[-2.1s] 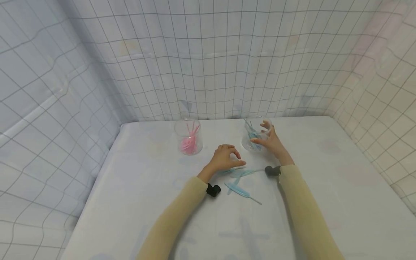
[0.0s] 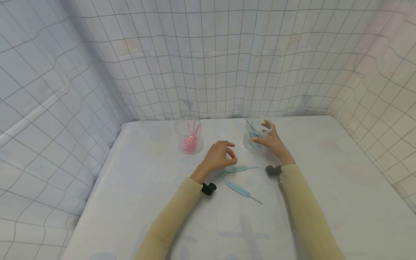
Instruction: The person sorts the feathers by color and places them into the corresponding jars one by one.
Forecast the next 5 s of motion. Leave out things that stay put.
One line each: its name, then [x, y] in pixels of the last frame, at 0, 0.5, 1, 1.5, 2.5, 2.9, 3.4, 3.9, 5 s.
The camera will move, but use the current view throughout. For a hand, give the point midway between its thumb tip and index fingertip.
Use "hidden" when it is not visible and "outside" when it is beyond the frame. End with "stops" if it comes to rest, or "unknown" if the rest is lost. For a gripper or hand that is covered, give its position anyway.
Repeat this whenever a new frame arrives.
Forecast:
thin light blue feather: hidden [233, 116] [259, 119] hidden hidden hidden hidden hidden hidden
light blue feather: [239, 169] [239, 169] [239, 169] [239, 169] [249, 168] [252, 168] [247, 153] [241, 136] hidden
left hand: [228, 159] [236, 113] [247, 106] [240, 127] [244, 169] [242, 168] [240, 160] [238, 115] [233, 116]

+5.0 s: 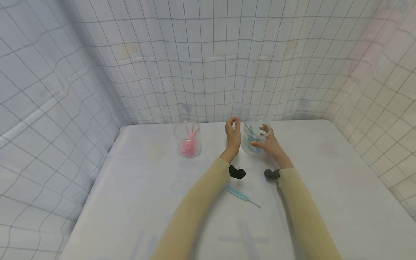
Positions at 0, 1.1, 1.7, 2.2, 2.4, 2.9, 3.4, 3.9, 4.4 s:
light blue feather: [223, 179] [223, 179] [224, 179] [231, 166] [234, 159] [242, 143] [253, 118] hidden hidden
left hand: [232, 119] [233, 168] [229, 169] [228, 170] [229, 168] [237, 127] [236, 106] [236, 123] [237, 154]

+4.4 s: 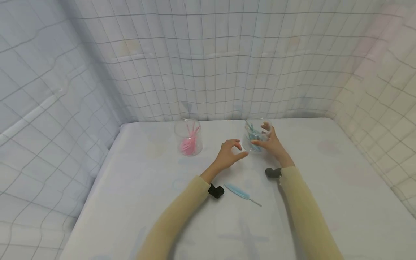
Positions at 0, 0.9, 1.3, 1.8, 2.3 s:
broad light blue feather: [240, 193] [253, 195] [252, 192] [245, 161] [253, 119]
left hand: [237, 153] [243, 195] [241, 192] [244, 152] [241, 107]

